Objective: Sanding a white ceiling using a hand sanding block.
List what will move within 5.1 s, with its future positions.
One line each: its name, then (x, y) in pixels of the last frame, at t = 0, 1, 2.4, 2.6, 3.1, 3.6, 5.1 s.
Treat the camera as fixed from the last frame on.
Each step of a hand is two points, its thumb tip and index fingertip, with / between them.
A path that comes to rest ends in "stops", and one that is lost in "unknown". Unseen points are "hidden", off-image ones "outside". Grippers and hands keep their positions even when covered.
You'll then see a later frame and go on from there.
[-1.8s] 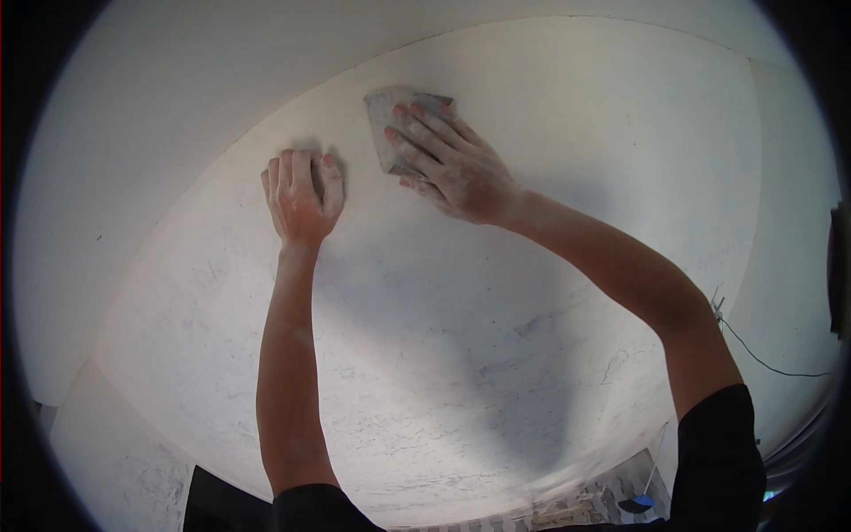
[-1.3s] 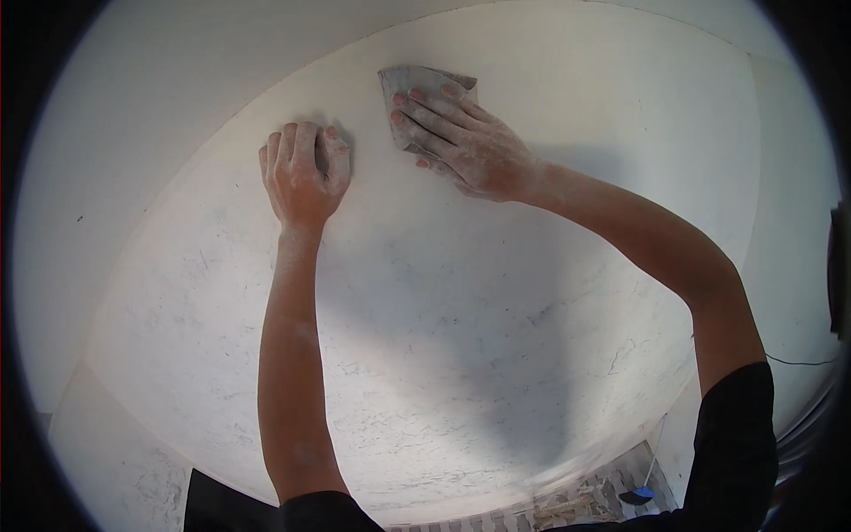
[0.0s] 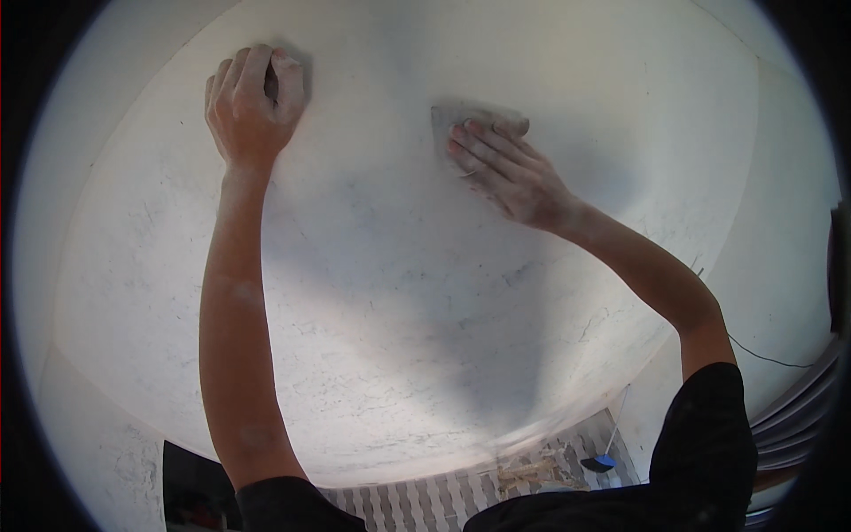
gray sandpaper sheet: (475, 136) (616, 55) (544, 82) (556, 87) (568, 81) (583, 115) (575, 181)
left hand: (282, 56)/(278, 61) (286, 50)/(282, 56) (360, 84)/(369, 34) (359, 80)/(368, 32) (352, 73)/(359, 30) (360, 75)/(363, 30) (350, 78)/(356, 34)
right hand: (474, 164)/(455, 133) (581, 83)/(591, 53) (515, 124)/(520, 85) (525, 132)/(526, 94) (530, 128)/(536, 89) (543, 163)/(549, 127) (552, 204)/(556, 173)

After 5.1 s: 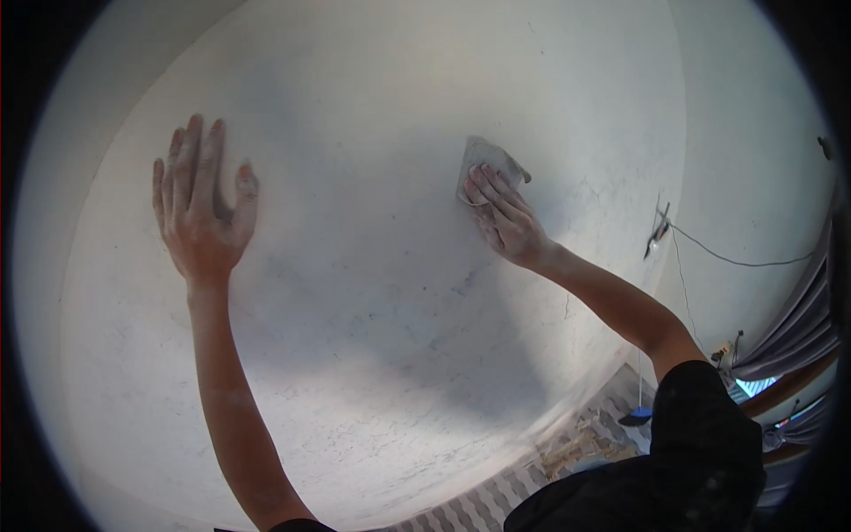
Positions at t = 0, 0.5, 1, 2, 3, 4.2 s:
gray sandpaper sheet: (489, 172) (477, 139) (438, 85) (388, 49) (353, 67) (423, 138)
right hand: (474, 202)/(466, 171) (461, 178)/(450, 145) (426, 135)/(415, 95) (376, 106)/(362, 66) (352, 129)/(332, 91) (410, 176)/(393, 142)

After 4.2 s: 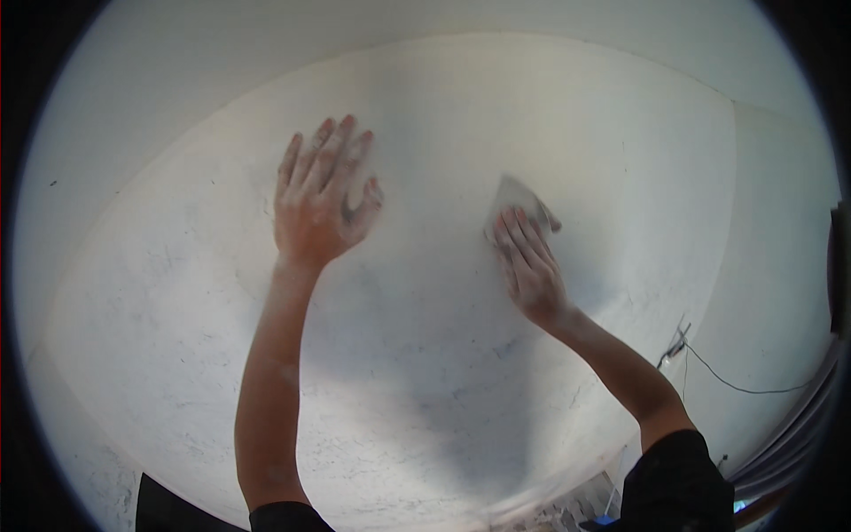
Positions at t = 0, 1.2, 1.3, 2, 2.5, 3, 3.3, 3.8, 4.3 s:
gray sandpaper sheet: (520, 215) (488, 114) (484, 76) (516, 192) (539, 223) (542, 284) (551, 199) (502, 246) (487, 287)
right hand: (498, 243)/(496, 210) (467, 163)/(460, 127) (459, 126)/(457, 87) (500, 217)/(500, 182) (521, 244)/(524, 211) (525, 302)/(525, 272) (524, 251)/(530, 211) (477, 298)/(479, 264) (470, 322)/(469, 290)

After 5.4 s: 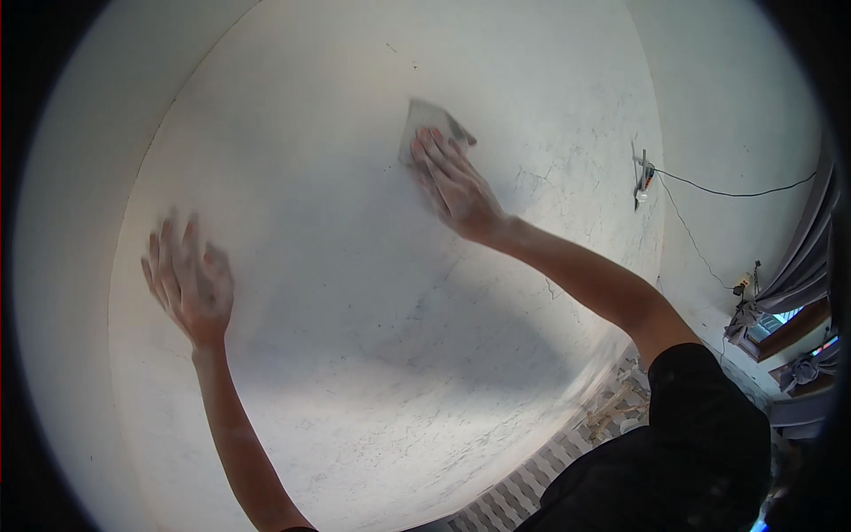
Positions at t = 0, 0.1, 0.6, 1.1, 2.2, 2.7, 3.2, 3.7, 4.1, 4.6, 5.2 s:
gray sandpaper sheet: (433, 136) (426, 87) (427, 85) (442, 103) (468, 137) (459, 135) (460, 175) (422, 176) (411, 132) (409, 119) (410, 170)
left hand: (201, 248)/(189, 217) (217, 196)/(213, 161) (252, 98)/(246, 59) (257, 97)/(247, 58) (242, 105)/(237, 69) (238, 106)/(237, 68) (237, 105)/(233, 72) (247, 105)/(242, 73) (237, 102)/(224, 74) (224, 112)/(209, 93) (244, 114)/(220, 91)
right hand: (418, 176)/(414, 136) (406, 141)/(401, 100) (411, 142)/(403, 107) (426, 166)/(421, 127) (460, 175)/(451, 144) (453, 179)/(442, 148) (446, 217)/(441, 183) (413, 221)/(404, 185) (409, 192)/(392, 156) (408, 175)/(390, 143) (410, 218)/(398, 182)

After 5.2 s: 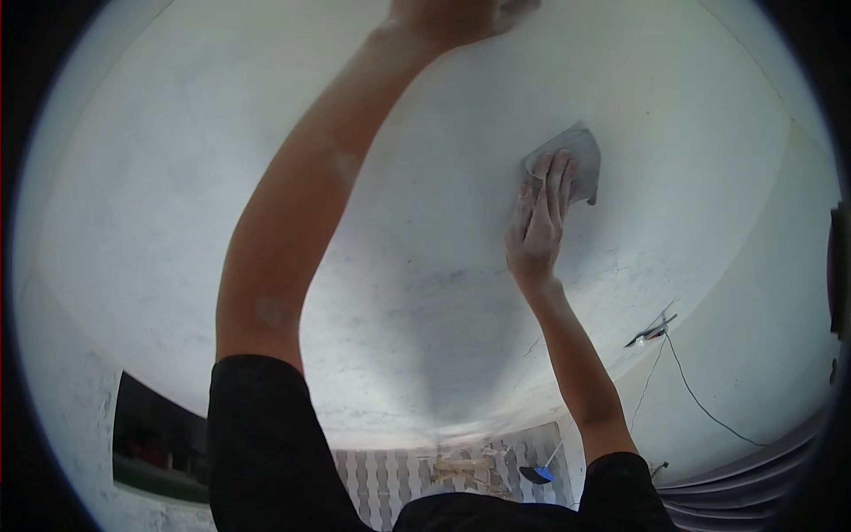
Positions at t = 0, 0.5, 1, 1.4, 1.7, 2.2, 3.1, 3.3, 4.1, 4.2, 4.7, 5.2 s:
gray sandpaper sheet: (564, 164) (544, 161) (470, 143) (487, 210) (478, 152) (465, 140) (482, 145) (494, 196) (496, 136) (500, 200) (496, 176) (466, 204)
left hand: outside (353, 189)/(334, 146) (364, 185)/(351, 141) (357, 222)/(345, 185) (354, 222)/(343, 186) (347, 225)/(340, 189) (345, 227)/(336, 191) (352, 225)/(344, 188) (342, 232)/(329, 195) (347, 229)/(333, 190) (344, 231)/(332, 192) (339, 237)/(327, 199)
right hand: (524, 196)/(544, 161) (510, 192)/(521, 156) (450, 190)/(440, 153) (471, 234)/(464, 198) (456, 203)/(452, 159) (443, 195)/(445, 153) (461, 199)/(463, 156) (474, 227)/(472, 190) (475, 187)/(475, 149) (482, 222)/(478, 187) (472, 197)/(470, 158) (453, 224)/(443, 186)

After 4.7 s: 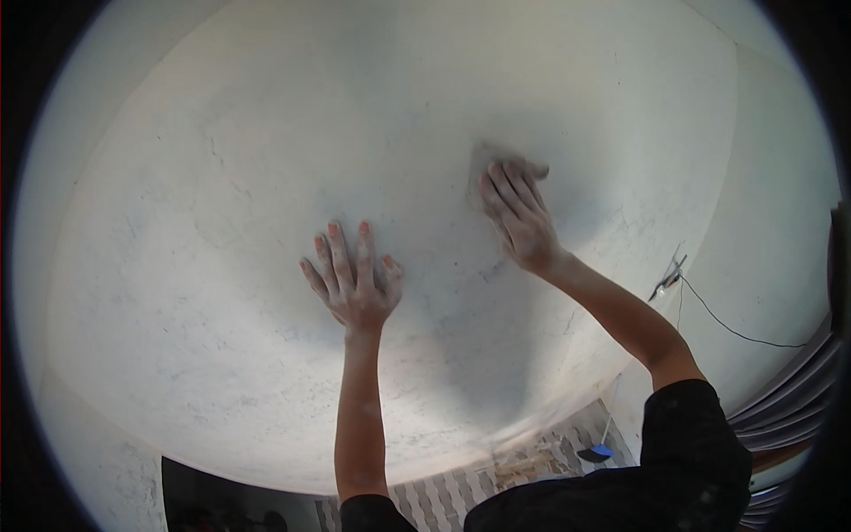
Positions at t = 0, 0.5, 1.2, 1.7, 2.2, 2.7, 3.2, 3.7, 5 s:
gray sandpaper sheet: (505, 176) (485, 207) (429, 161) (298, 170) (326, 283) (325, 287) (323, 299) (301, 287) (371, 310)
left hand: (379, 259)/(360, 225) (375, 266)/(357, 233) (457, 219)/(458, 157) (341, 182)/(318, 144) (351, 280)/(321, 259) (355, 289)/(321, 265) (344, 292)/(311, 270) (326, 284)/(298, 262) (383, 302)/(359, 280)
right hand: (488, 200)/(480, 165) (476, 229)/(462, 196) (495, 217)/(477, 210) (517, 63)/(511, 19) (528, 61)/(515, 22) (536, 52)/(522, 19) (545, 58)/(556, 45) (545, 56)/(562, 75) (543, 58)/(558, 70)

